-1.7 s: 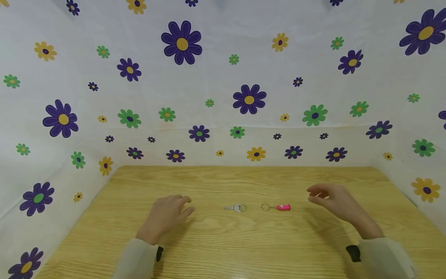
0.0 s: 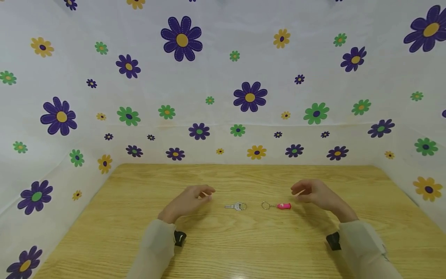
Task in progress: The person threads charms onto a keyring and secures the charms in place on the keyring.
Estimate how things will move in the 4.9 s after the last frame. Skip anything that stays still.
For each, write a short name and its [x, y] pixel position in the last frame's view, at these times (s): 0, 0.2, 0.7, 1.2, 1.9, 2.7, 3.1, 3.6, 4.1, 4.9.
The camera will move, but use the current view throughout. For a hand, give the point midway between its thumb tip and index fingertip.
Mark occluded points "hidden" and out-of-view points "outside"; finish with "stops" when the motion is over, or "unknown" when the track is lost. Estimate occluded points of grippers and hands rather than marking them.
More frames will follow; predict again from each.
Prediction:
pink charm with chain and ring: [281, 206] [281, 206] [281, 206] [281, 206] [281, 206] [279, 206] [279, 206] [284, 205] [286, 206] [290, 204]
left hand: [214, 192] [217, 193] [224, 194] [228, 197] [235, 201] [238, 204] [239, 205] [238, 206] [241, 202] [242, 203]
right hand: [292, 193] [289, 194] [284, 195] [281, 198] [278, 204] [278, 205] [277, 206] [278, 202] stops

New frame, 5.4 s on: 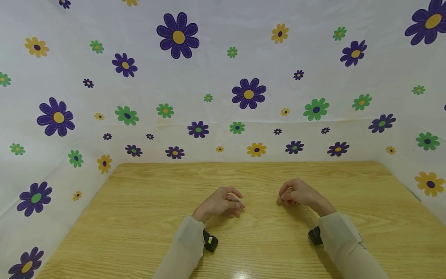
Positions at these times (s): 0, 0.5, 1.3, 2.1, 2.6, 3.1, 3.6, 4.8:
silver key with ring: [239, 203] [238, 204] [240, 205] [244, 202] [245, 202] stops
pink charm with chain and ring: [288, 201] [287, 203] [285, 203] [279, 205] [276, 205] [272, 203] stops
left hand: [243, 200] [242, 201] [243, 202] [247, 199] [248, 199] stops
right hand: [279, 196] [278, 197] [276, 198] [273, 202] [269, 201] [266, 201] [263, 200] [261, 198]

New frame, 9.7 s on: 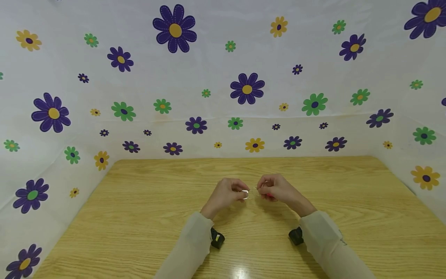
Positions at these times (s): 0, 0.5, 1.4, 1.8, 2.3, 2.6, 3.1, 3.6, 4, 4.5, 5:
silver key with ring: [245, 194] [245, 194] [248, 194] [246, 193] [243, 191] [241, 190] [241, 189] [240, 188] [240, 187] [239, 185] [239, 183]
pink charm with chain and ring: [267, 195] [268, 193] [266, 194] [268, 194] [273, 194] [273, 193] [272, 192] [270, 187] [271, 185] [271, 183] [269, 181]
left hand: [249, 191] [249, 192] [251, 192] [248, 190] [246, 188] [245, 186] [243, 187] [241, 185] [240, 184] [240, 182] [237, 179]
right hand: [258, 189] [258, 186] [255, 186] [257, 186] [262, 187] [264, 186] [269, 185] [271, 183] [272, 182] [274, 179] [272, 177]

